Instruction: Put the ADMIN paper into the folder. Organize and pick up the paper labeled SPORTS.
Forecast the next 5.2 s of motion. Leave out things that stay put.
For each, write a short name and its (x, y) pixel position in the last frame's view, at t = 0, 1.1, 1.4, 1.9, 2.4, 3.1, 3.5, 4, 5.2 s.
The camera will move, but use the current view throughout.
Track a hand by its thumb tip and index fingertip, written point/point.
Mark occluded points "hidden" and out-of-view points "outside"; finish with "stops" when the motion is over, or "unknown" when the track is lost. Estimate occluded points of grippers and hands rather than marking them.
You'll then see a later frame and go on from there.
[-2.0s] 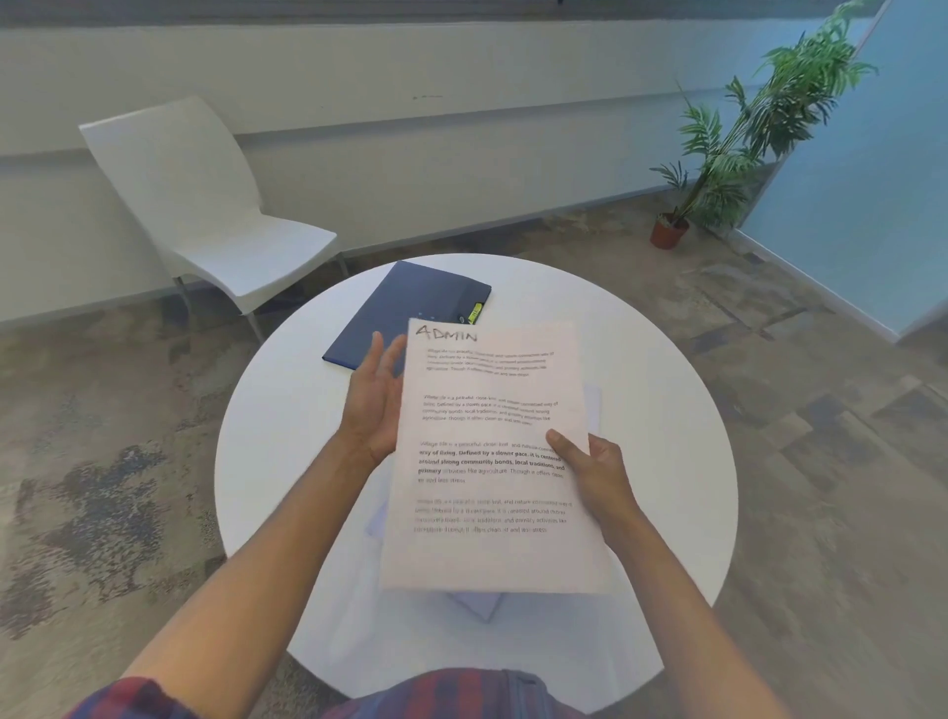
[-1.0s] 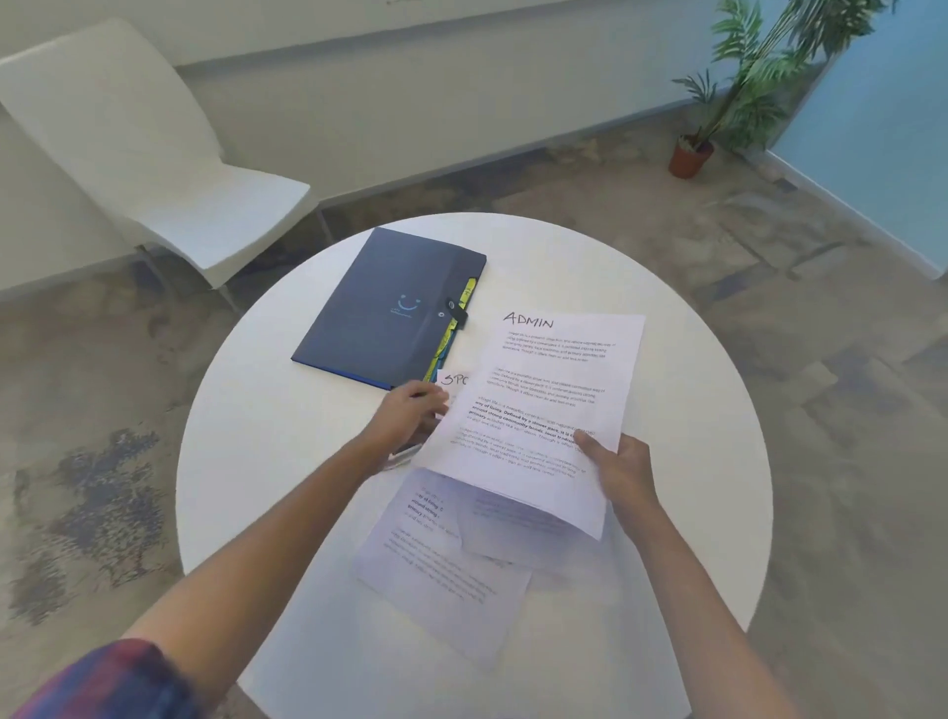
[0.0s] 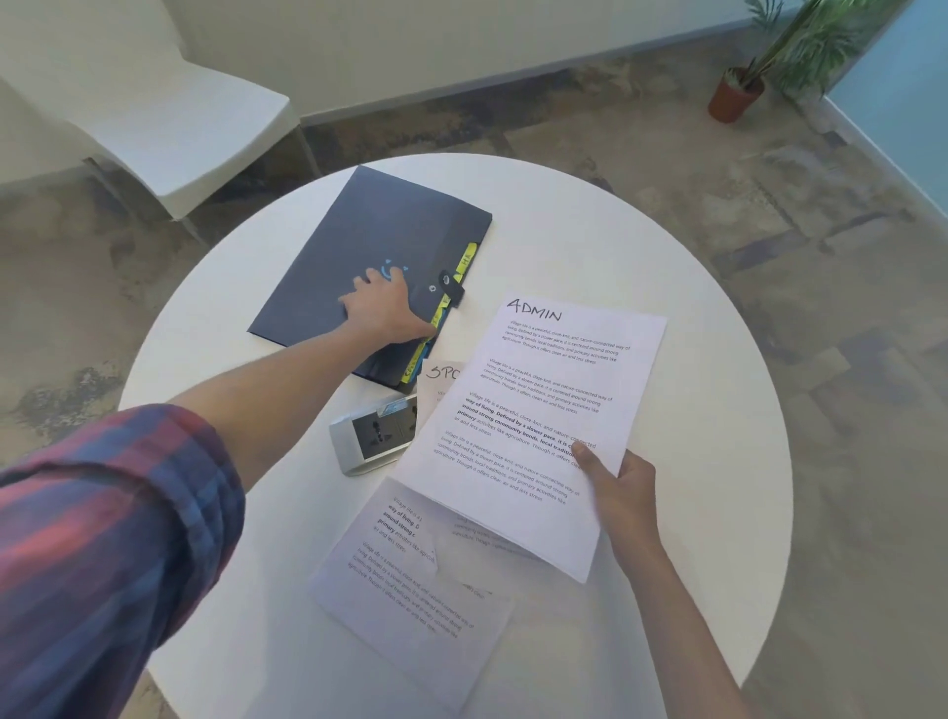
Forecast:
ADMIN papers: (535, 424) (513, 389) (488, 353) (439, 302) (430, 312) hidden hidden hidden hidden
dark blue folder: (376, 273) (357, 276) (356, 276) (369, 283) (401, 289) (372, 285) (358, 294) stops
SPORTS papers: (511, 566) (511, 566) (511, 566) (511, 566) (511, 566) (511, 566) (511, 566) (540, 495) (540, 564)
left hand: (434, 331)/(391, 277) (366, 294)/(361, 293) (348, 298)/(359, 290) (362, 297)/(373, 290) (397, 303)/(405, 303) (401, 313)/(407, 305) (431, 388)/(426, 386) (459, 496)/(446, 475) (445, 527)/(426, 526)
right hand: (577, 444)/(575, 437) (557, 407)/(556, 398) (530, 374)/(532, 366) (474, 316)/(478, 314) (430, 316)/(437, 320) (458, 343)/(456, 334) (511, 465)/(511, 449) (510, 533)/(524, 487) (559, 536)/(605, 510)

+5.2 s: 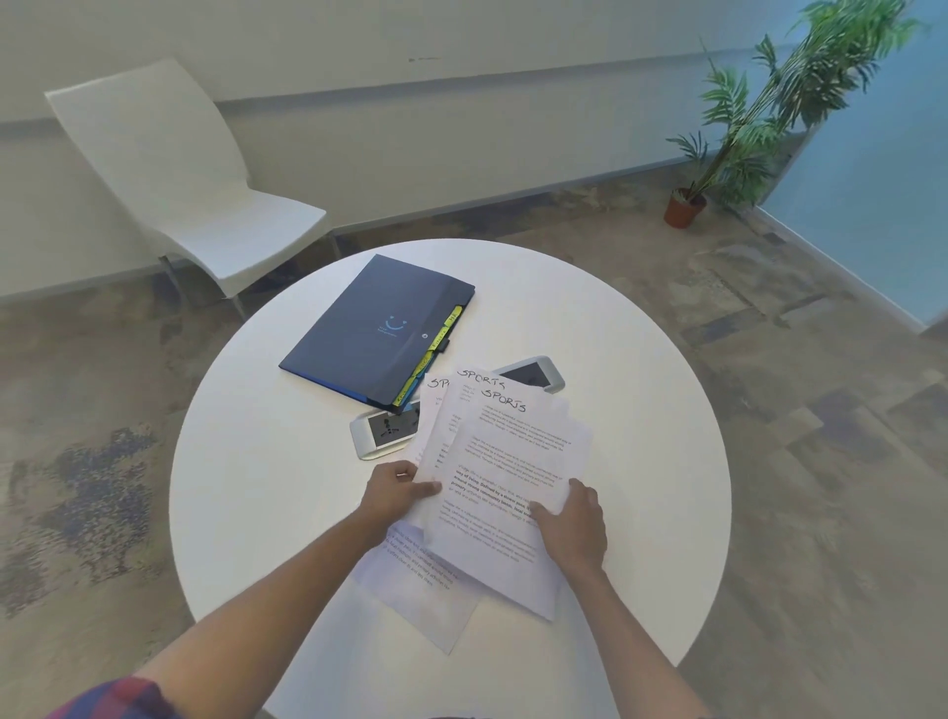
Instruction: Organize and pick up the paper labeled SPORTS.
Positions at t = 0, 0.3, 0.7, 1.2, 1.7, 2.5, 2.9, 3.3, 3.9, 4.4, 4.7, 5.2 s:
SPORTS papers: (510, 494) (519, 498) (536, 495) (512, 459) (470, 491) (475, 508) (475, 565) (465, 560) (482, 562) (568, 553) (591, 557) (543, 569)
SPORTS papers: (422, 571) (422, 571) (422, 571) (422, 571) (422, 571) (422, 571) (422, 571) (422, 571) (422, 571) (441, 505) (439, 508) (420, 489)
left hand: (439, 485)/(424, 485) (437, 494)/(438, 480) (419, 492)/(430, 467) (434, 493)/(444, 458) (429, 434)/(447, 422) (436, 454)/(446, 444) (449, 471)/(452, 452) (445, 470)/(448, 463) (438, 491)/(448, 490) (405, 511)/(371, 505) (403, 527)/(363, 504) (385, 513)/(404, 497)
right hand: (533, 503)/(572, 487) (540, 516)/(591, 510) (602, 482)/(601, 477) (585, 443)/(588, 438) (563, 445)/(561, 434) (544, 465)/(536, 459) (542, 482)/(545, 473) (523, 504)/(523, 501) (541, 499)/(540, 491) (608, 525)/(611, 515) (625, 533)/(628, 521) (587, 531)/(584, 521)

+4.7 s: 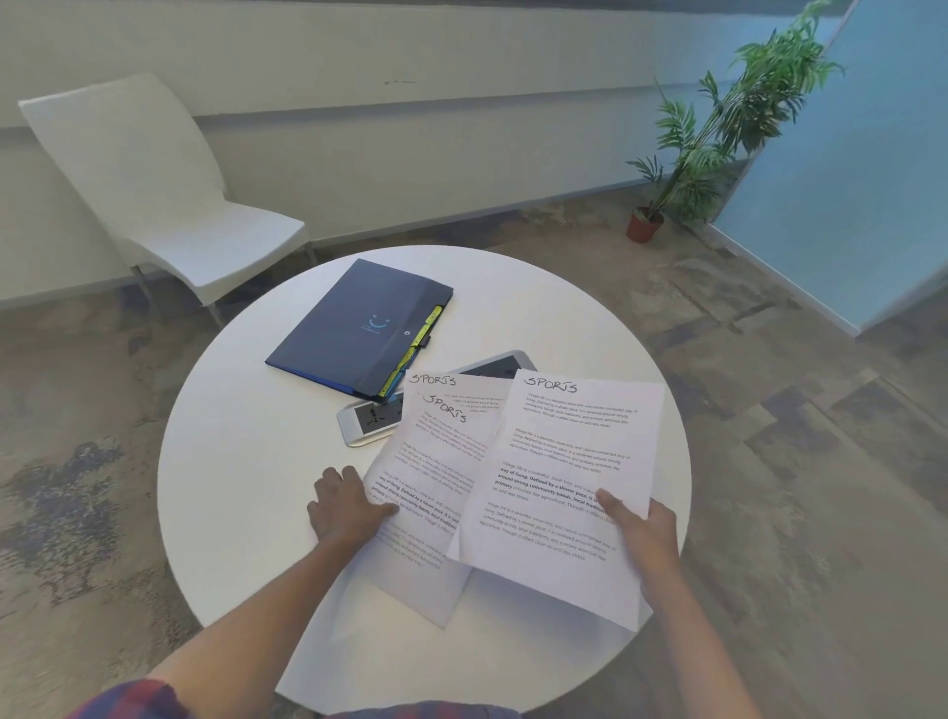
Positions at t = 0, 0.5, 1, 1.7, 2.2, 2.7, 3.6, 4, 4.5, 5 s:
SPORTS papers: (567, 488) (528, 490) (497, 460) (480, 461) (479, 444) (471, 474) (506, 484) (522, 475) (559, 463) (547, 454)
SPORTS papers: (422, 501) (405, 481) (389, 489) hidden hidden hidden hidden hidden hidden hidden
SPORTS papers: (444, 384) (444, 384) (444, 384) (444, 384) (444, 384) (444, 384) (444, 384) (444, 384) (453, 396) (429, 359)
left hand: (393, 505)/(353, 486) (377, 487)/(395, 472) (413, 471)/(421, 444) (435, 472)/(442, 450) (425, 463)/(436, 442) (434, 461)/(435, 438) (462, 488)/(469, 481) (432, 447)/(433, 476) (440, 466)/(401, 452) (394, 432)/(398, 446)
right hand: (598, 493)/(600, 484) (564, 491)/(561, 485) (541, 466)/(535, 462) (527, 459)/(580, 414) (517, 464)/(517, 451) (507, 468)/(516, 454) (543, 486)/(540, 478) (561, 481)/(559, 473) (593, 475)/(593, 466) (578, 463)/(579, 455)

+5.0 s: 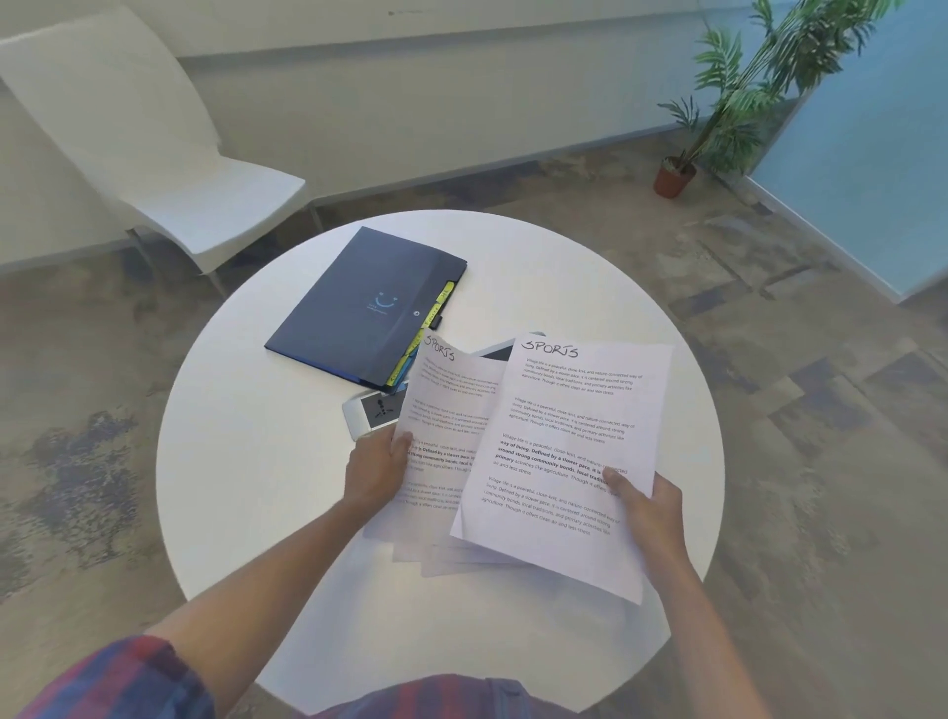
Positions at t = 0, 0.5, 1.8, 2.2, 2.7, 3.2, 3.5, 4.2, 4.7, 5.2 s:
SPORTS papers: (570, 460) (535, 438) (496, 397) (479, 447) (487, 456) (438, 451) (450, 455) (485, 437) stops
SPORTS papers: (437, 442) (382, 488) hidden hidden hidden hidden hidden hidden hidden hidden
left hand: (402, 431)/(407, 444) (376, 404)/(396, 403) (442, 421)/(448, 402) (435, 418)/(440, 396) (446, 415)/(444, 387) (392, 413)/(391, 396) (388, 443)/(396, 424) (383, 415)/(388, 404) (371, 389)/(387, 384) (388, 391)/(401, 384)
right hand: (605, 472)/(605, 461) (578, 457)/(572, 446) (543, 404)/(535, 397) (522, 421)/(526, 411) (534, 418)/(538, 410) (504, 449)/(499, 461) (519, 441)/(508, 446) (545, 440)/(539, 428) (548, 441)/(549, 427) (539, 447)/(543, 418)

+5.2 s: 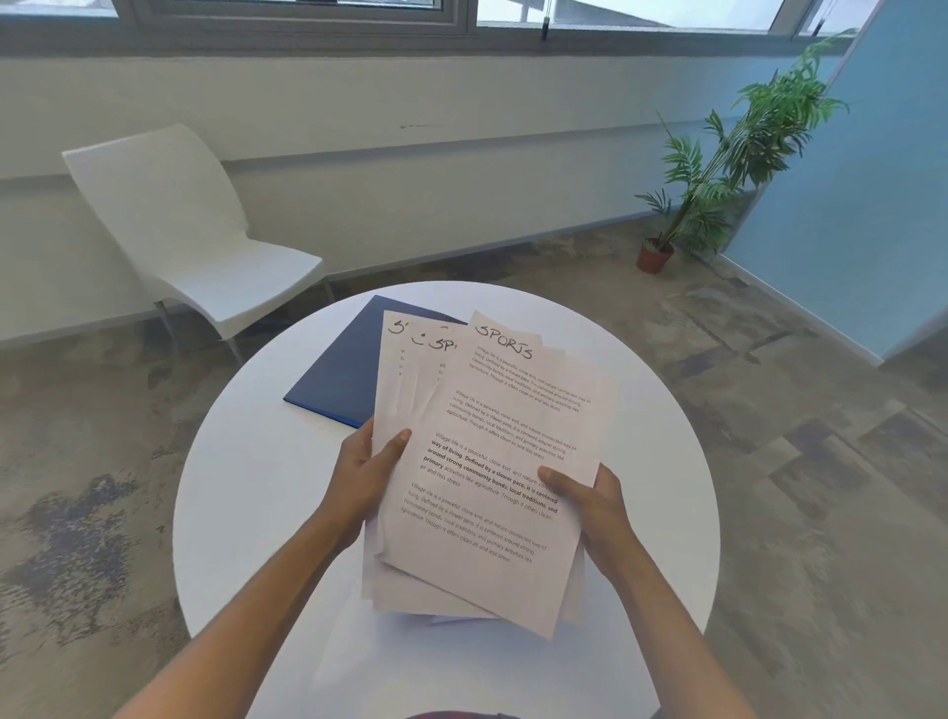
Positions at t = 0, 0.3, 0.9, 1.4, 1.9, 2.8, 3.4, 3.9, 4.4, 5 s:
SPORTS papers: (490, 468) (490, 465) (487, 454) (504, 454) (514, 476) (515, 482) (449, 416) (492, 429) (468, 448) (462, 486)
left hand: (404, 424)/(416, 419) (424, 446)/(424, 422) (438, 452)/(437, 431) (459, 438)/(458, 412) (481, 427)/(482, 404) (485, 469)/(480, 443) (411, 412)/(401, 402) (373, 411)/(369, 387) (407, 451)/(399, 439) (395, 477)/(391, 463)
right hand: (539, 477)/(541, 452) (541, 465)/(536, 448) (526, 456)/(533, 445) (535, 441)/(546, 424) (553, 432)/(566, 421) (542, 476)/(556, 459) (551, 474)/(550, 461) (560, 466)/(561, 455) (529, 489)/(538, 473) (528, 503)/(536, 494)

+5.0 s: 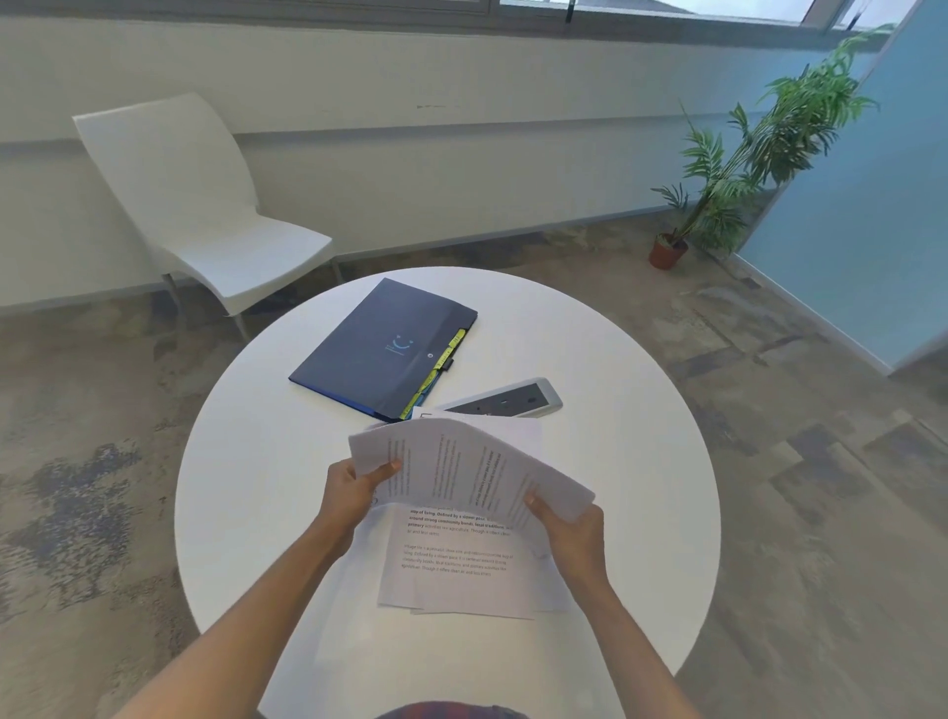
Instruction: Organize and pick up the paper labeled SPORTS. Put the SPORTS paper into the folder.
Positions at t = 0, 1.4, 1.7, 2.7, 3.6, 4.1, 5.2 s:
dark blue folder: (387, 345) (387, 345) (387, 345) (387, 345) (387, 345) (431, 241) (427, 257)
SPORTS papers: (465, 474) (498, 440) (520, 425) (513, 431) (524, 430) (518, 426) (513, 425)
left hand: (398, 463)/(395, 448) (425, 404)/(443, 399) (443, 459)/(451, 438) (427, 440)/(436, 433) (432, 373)/(400, 348) (423, 383)/(406, 349) (408, 394)/(409, 362)
right hand: (530, 496)/(539, 486) (555, 440)/(550, 439) (572, 437)/(569, 434) (543, 449)/(542, 445) (551, 442)/(551, 439) (546, 438)/(543, 435) (540, 435)/(539, 432)

